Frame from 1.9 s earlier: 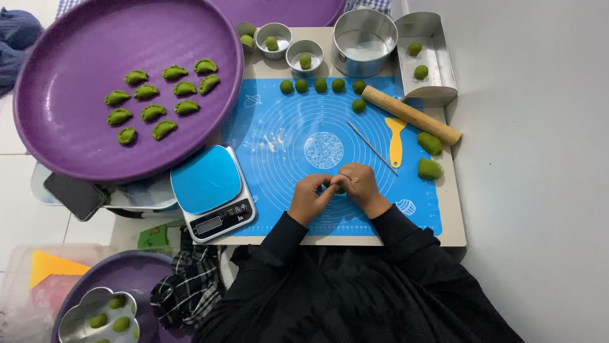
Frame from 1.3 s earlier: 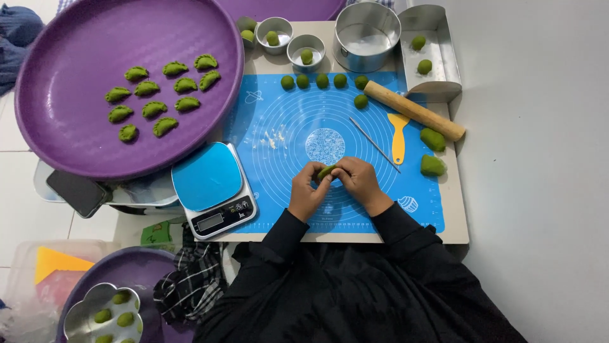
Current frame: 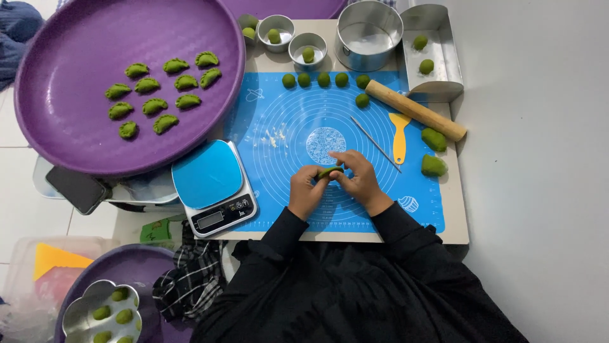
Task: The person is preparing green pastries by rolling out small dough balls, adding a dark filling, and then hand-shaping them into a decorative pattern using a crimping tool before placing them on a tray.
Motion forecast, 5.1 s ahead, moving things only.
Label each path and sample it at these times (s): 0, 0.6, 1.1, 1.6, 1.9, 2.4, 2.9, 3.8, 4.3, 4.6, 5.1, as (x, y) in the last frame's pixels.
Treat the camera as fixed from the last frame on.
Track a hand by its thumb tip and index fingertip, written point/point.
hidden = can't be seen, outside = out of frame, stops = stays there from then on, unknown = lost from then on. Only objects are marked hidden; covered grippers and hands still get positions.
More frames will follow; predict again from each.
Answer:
left hand: (329, 172)/(328, 180) (329, 170)/(330, 171) (330, 172)/(329, 165) (329, 172)/(322, 154) (332, 173)/(329, 169) (326, 168)/(328, 168) (331, 173)/(327, 160) (331, 172)/(326, 155) (331, 171)/(335, 173) (331, 170)/(331, 157) (323, 169)/(325, 160)
right hand: (326, 173)/(328, 151) (330, 168)/(331, 168) (331, 167)/(331, 165) (331, 170)/(331, 153) (332, 165)/(333, 166) (331, 165)/(332, 149) (327, 169)/(330, 152) (333, 164)/(334, 167) (329, 169)/(329, 162) (331, 163)/(332, 155) (336, 159)/(333, 154)

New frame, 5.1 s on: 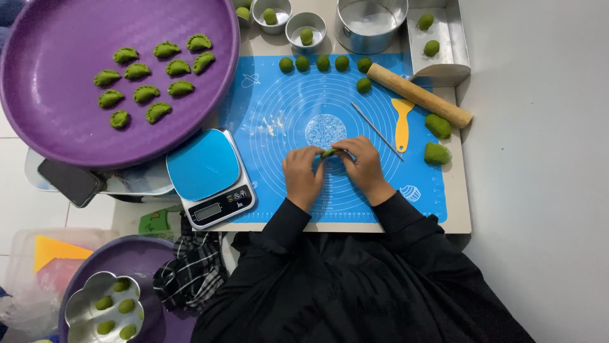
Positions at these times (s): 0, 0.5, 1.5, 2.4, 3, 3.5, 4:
wooden rolling pin: (420, 95) (420, 95) (420, 95) (413, 96) (417, 96) (352, 138) (331, 157)
left hand: (322, 161)/(324, 152) (321, 158)/(323, 154) (296, 162)/(297, 148) (352, 182)/(336, 155) (358, 188)/(351, 164) (342, 184)/(335, 175) (303, 136)/(288, 115)
right hand: (335, 150)/(332, 145) (328, 157)/(331, 153) (322, 175)/(323, 146) (424, 106)/(434, 85) (427, 109)/(437, 100) (371, 144)/(375, 131) (350, 139)/(356, 124)

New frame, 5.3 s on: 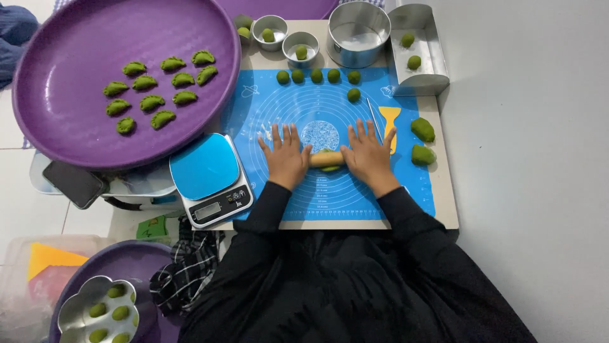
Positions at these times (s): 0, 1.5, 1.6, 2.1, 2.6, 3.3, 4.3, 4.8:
green dough piece: (328, 161) (328, 161) (328, 161) (333, 164) (335, 173) (327, 147) (323, 127) (327, 140)
wooden rolling pin: (328, 159) (331, 150) (331, 154) (334, 163) (337, 171) (331, 148) (325, 123) (328, 137)
left hand: (312, 145)/(293, 126) (314, 142)/(299, 123) (314, 147)/(301, 128) (321, 171)/(306, 148) (330, 194)/(309, 167) (321, 157)/(300, 129) (312, 106)/(289, 89) (320, 140)/(303, 119)
right hand: (341, 147)/(350, 129) (345, 136)/(348, 116) (346, 140)/(349, 120) (349, 164)/(354, 135) (348, 184)/(358, 152) (346, 143)/(346, 123) (332, 97)/(342, 70) (337, 119)/(340, 102)

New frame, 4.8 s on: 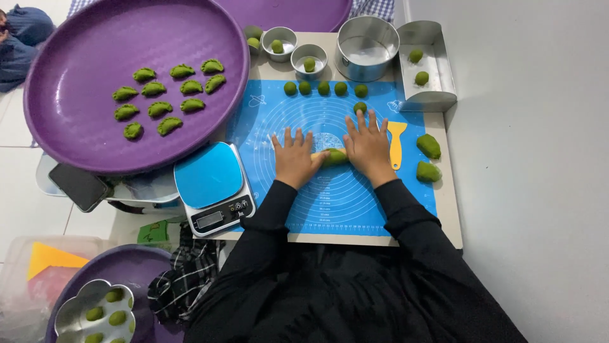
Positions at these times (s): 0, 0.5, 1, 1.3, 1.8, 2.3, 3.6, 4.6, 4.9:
green dough piece: (334, 156) (334, 167) (335, 169) (353, 155) (341, 158) (336, 162) (343, 173) (340, 170) (346, 188)
wooden rolling pin: (335, 156) (337, 170) (338, 170) (344, 154) (332, 158) (338, 151) (393, 141) (369, 151) (371, 150)
left hand: (326, 155)/(310, 134) (332, 179)/(323, 159) (328, 172)/(324, 160) (326, 166)/(292, 141) (340, 165)/(326, 143) (330, 166)/(335, 151) (334, 163)/(340, 157) (334, 160)/(336, 151) (341, 170)/(344, 158)
right hand: (344, 135)/(347, 117) (349, 167)/(348, 150) (344, 177)/(350, 159) (347, 175)/(364, 157) (339, 179)/(357, 161) (346, 170)/(362, 159) (377, 169)/(372, 146) (354, 175)/(355, 164) (353, 172)/(354, 165)

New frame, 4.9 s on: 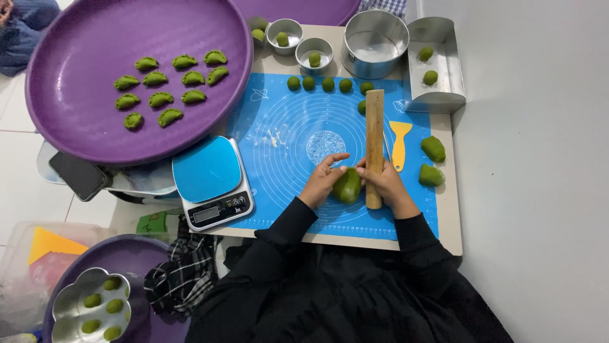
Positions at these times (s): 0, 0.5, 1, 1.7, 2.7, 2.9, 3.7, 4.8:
green dough piece: (347, 186) (354, 182) (355, 182) (354, 183) (343, 173) (340, 169) (326, 163) (327, 165)
wooden rolling pin: (374, 149) (389, 143) (390, 142) (388, 141) (388, 142) (388, 142) (389, 140) (383, 142)
left hand: (343, 168)/(347, 155) (352, 185)/(354, 166) (355, 183)/(354, 175) (353, 178)/(352, 180) (338, 165)/(344, 164) (334, 163)/(341, 160) (361, 190)/(341, 156) (359, 217)/(343, 179)
right hand: (355, 170)/(357, 164) (359, 167)/(371, 154) (360, 166)/(373, 153) (360, 163)/(371, 151) (362, 162)/(371, 152) (363, 162)/(371, 153) (363, 161)/(372, 150) (365, 158)/(368, 152)

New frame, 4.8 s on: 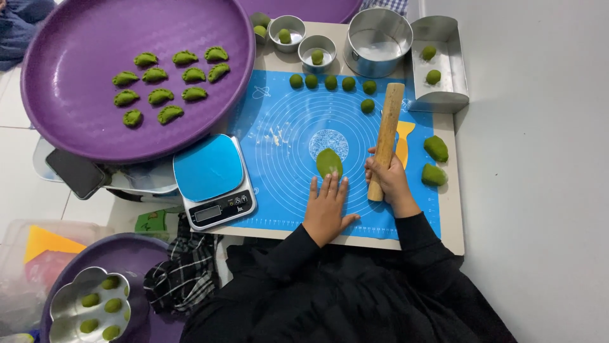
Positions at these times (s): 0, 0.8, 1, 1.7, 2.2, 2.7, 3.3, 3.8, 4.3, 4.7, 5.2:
wooden rolling pin: (385, 142) (382, 144) (378, 144) (339, 164) (340, 163) (339, 180) (385, 146) (400, 149) stops
left hand: (360, 217)/(344, 179) (362, 200)/(342, 164) (362, 201)/(343, 165) (343, 195)/(347, 189) (330, 180)/(308, 149) (320, 209)/(310, 179) (335, 199)/(323, 168) (351, 201)/(340, 167) (353, 204)/(342, 169) (352, 214)/(342, 180) (351, 216)/(342, 183)
right hand: (367, 157)/(371, 152) (370, 156)/(369, 153) (375, 154)/(367, 153) (350, 176)/(345, 157) (329, 183)/(344, 142) (339, 203)/(346, 176) (384, 171)/(396, 153) (395, 171)/(407, 145) (401, 172)/(409, 149) (380, 167)/(382, 149) (335, 156)/(333, 145)

